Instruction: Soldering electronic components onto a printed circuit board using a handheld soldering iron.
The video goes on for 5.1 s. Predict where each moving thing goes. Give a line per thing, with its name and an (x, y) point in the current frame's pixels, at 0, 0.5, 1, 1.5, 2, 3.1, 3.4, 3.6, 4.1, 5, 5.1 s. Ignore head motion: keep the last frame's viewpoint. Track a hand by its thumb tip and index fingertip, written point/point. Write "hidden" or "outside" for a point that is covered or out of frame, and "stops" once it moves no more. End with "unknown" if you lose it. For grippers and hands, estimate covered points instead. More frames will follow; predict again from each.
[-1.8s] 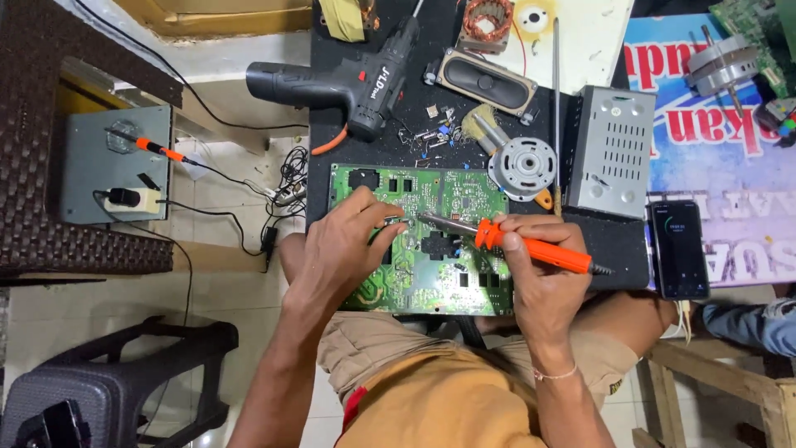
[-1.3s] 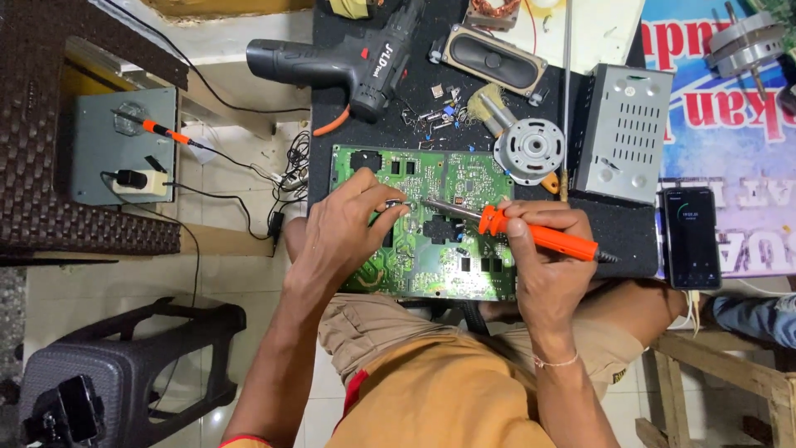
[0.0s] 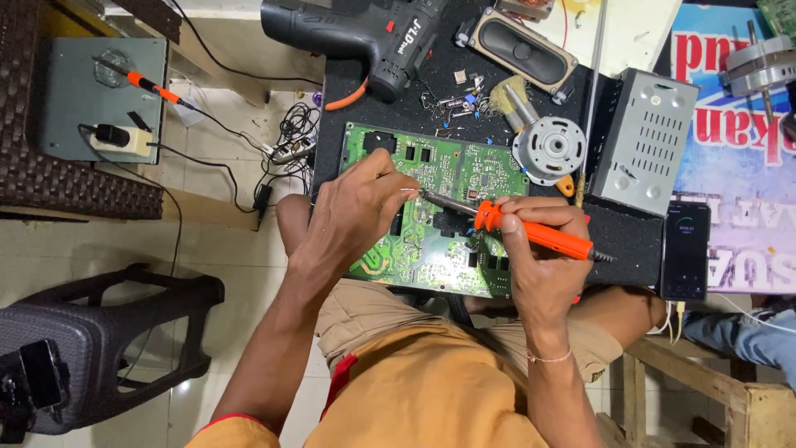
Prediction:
orange soldering iron with thick metal barrel: (510, 224) (510, 226) (517, 223) (526, 226) (524, 222) (518, 221) (528, 223) (529, 222) (530, 223) stops
left hand: (411, 187)/(415, 191) (413, 189)/(414, 188) (412, 190)/(413, 191) (413, 192)/(415, 190) (414, 191)/(417, 190) (406, 192)/(416, 188) (413, 190)/(417, 190) (417, 189)/(421, 190) (422, 191)/(421, 192) (427, 191)/(435, 192) (428, 191)/(436, 192)
right hand: (504, 215)/(521, 221) (505, 217)/(522, 223) (514, 216)/(532, 221) (522, 219)/(540, 223) (520, 215)/(535, 217) (518, 210)/(533, 217) (529, 214)/(544, 221) (530, 213)/(544, 218) stops

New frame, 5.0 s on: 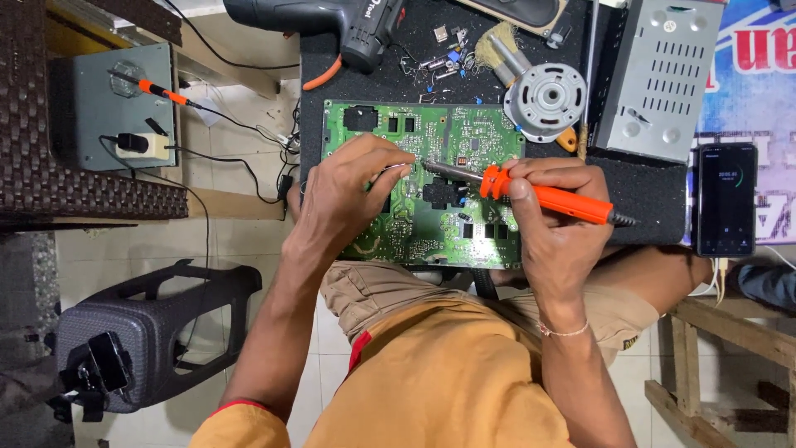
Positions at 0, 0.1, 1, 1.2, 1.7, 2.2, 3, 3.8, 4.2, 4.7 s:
left hand: (406, 165)/(414, 164) (406, 165)/(414, 164) (402, 159)/(412, 154) (377, 150)/(393, 146) (393, 167)/(397, 159) (402, 168)/(407, 162) (401, 164)/(408, 157) (400, 168)/(408, 158) stops
right hand: (513, 180)/(532, 182) (514, 179)/(532, 181) (519, 182)/(535, 183) (514, 182)/(532, 186) (518, 187)/(537, 189) (519, 184)/(538, 190) (523, 185)/(544, 188) (524, 185)/(543, 187) (527, 185)/(547, 191) (517, 186)/(537, 191)

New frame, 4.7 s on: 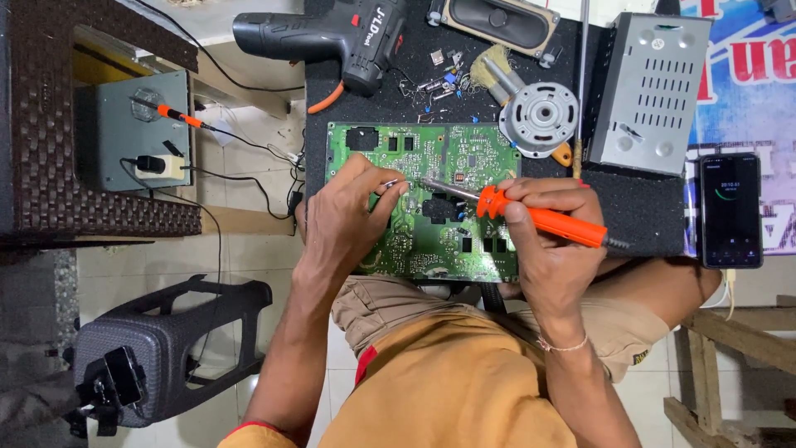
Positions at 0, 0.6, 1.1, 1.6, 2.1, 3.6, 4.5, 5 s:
orange soldering iron with thick metal barrel: (514, 209) (491, 207) (487, 206) (486, 203) (490, 203) (486, 204) (505, 204) (506, 204)
right hand: (508, 202)/(528, 206) (485, 202)/(504, 202) (474, 197)/(497, 202) (475, 195)/(500, 198) (485, 192)/(506, 198) (478, 195)/(500, 196) (497, 194)/(518, 198) (499, 194)/(519, 198)

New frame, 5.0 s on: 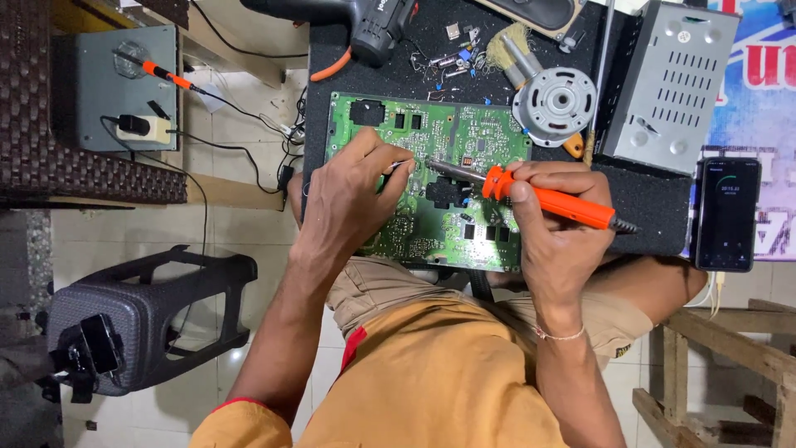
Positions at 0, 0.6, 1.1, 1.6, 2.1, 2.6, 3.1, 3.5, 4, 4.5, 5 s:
orange soldering iron with thick metal barrel: (520, 190) (524, 192) (575, 216) (596, 213) (604, 217) (614, 214) (608, 212) (594, 212) (593, 213) (599, 213) (599, 213)
short piece of solder wire: (399, 163) (392, 162) hidden hidden hidden hidden hidden hidden (405, 142) (387, 140) (382, 145)
left hand: (407, 162)/(413, 161) (399, 160)/(407, 157) (322, 143)/(333, 143) (332, 138)/(343, 136) (416, 79)/(415, 67) (401, 68)/(404, 62) (385, 105)/(388, 107) (382, 144)/(387, 153) (415, 147)/(422, 149) (381, 141)/(391, 133) (401, 153)/(401, 132)
right hand: (514, 180)/(534, 186) (518, 183)/(538, 189) (607, 219)/(613, 220) (635, 216)/(633, 224) (641, 223)/(636, 224) (646, 220)/(645, 222) (636, 217)/(643, 219) (625, 214)/(631, 214) (619, 216)/(627, 219) (626, 213)/(633, 219) (624, 216)/(634, 217)

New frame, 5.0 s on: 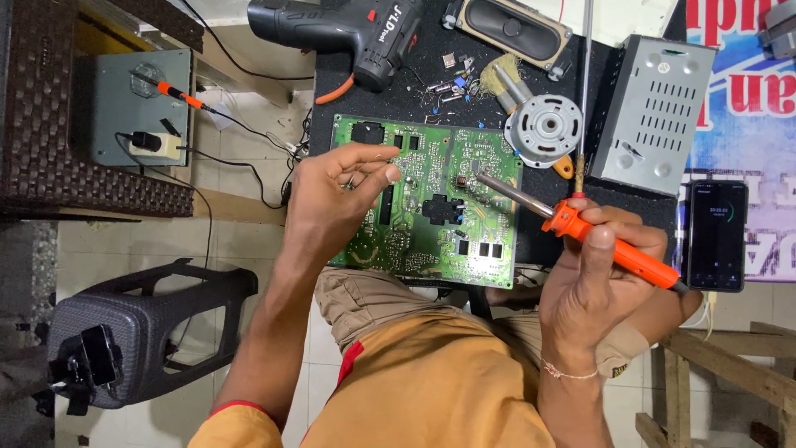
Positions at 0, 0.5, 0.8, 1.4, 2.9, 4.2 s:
short piece of solder wire: (379, 163) (382, 149) (394, 146) (375, 168) (337, 182) (385, 142)
left hand: (397, 171)/(397, 152) (400, 156)/(401, 144) (404, 150)/(407, 139) (388, 175)/(391, 169) (356, 185)/(356, 178) (403, 150)/(401, 145)

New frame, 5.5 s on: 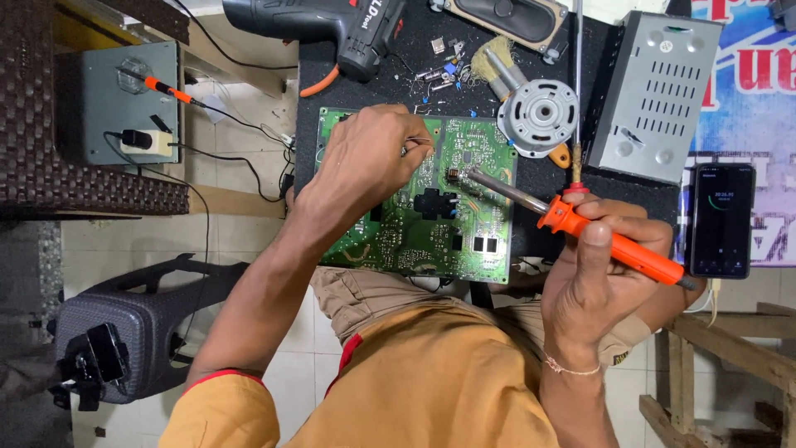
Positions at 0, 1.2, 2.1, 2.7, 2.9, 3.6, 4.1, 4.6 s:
orange soldering iron with thick metal barrel: (576, 224) (582, 225) (586, 226) (589, 224) stops
short piece of solder wire: (414, 141) hidden (440, 189) hidden hidden hidden hidden hidden
left hand: (424, 148)/(418, 160) (417, 144)/(418, 163) (451, 192)/(450, 188) (459, 183)/(448, 192) (459, 182)/(448, 190) (460, 187)/(449, 196) (454, 186)/(457, 189) (459, 183)/(441, 197)
right hand: (600, 228)/(612, 229) (604, 229)/(617, 230) (609, 228)/(622, 229) (612, 229)/(623, 230) (612, 228)/(624, 232) (615, 228)/(625, 231) (622, 231)/(631, 231) (623, 228)/(629, 231)

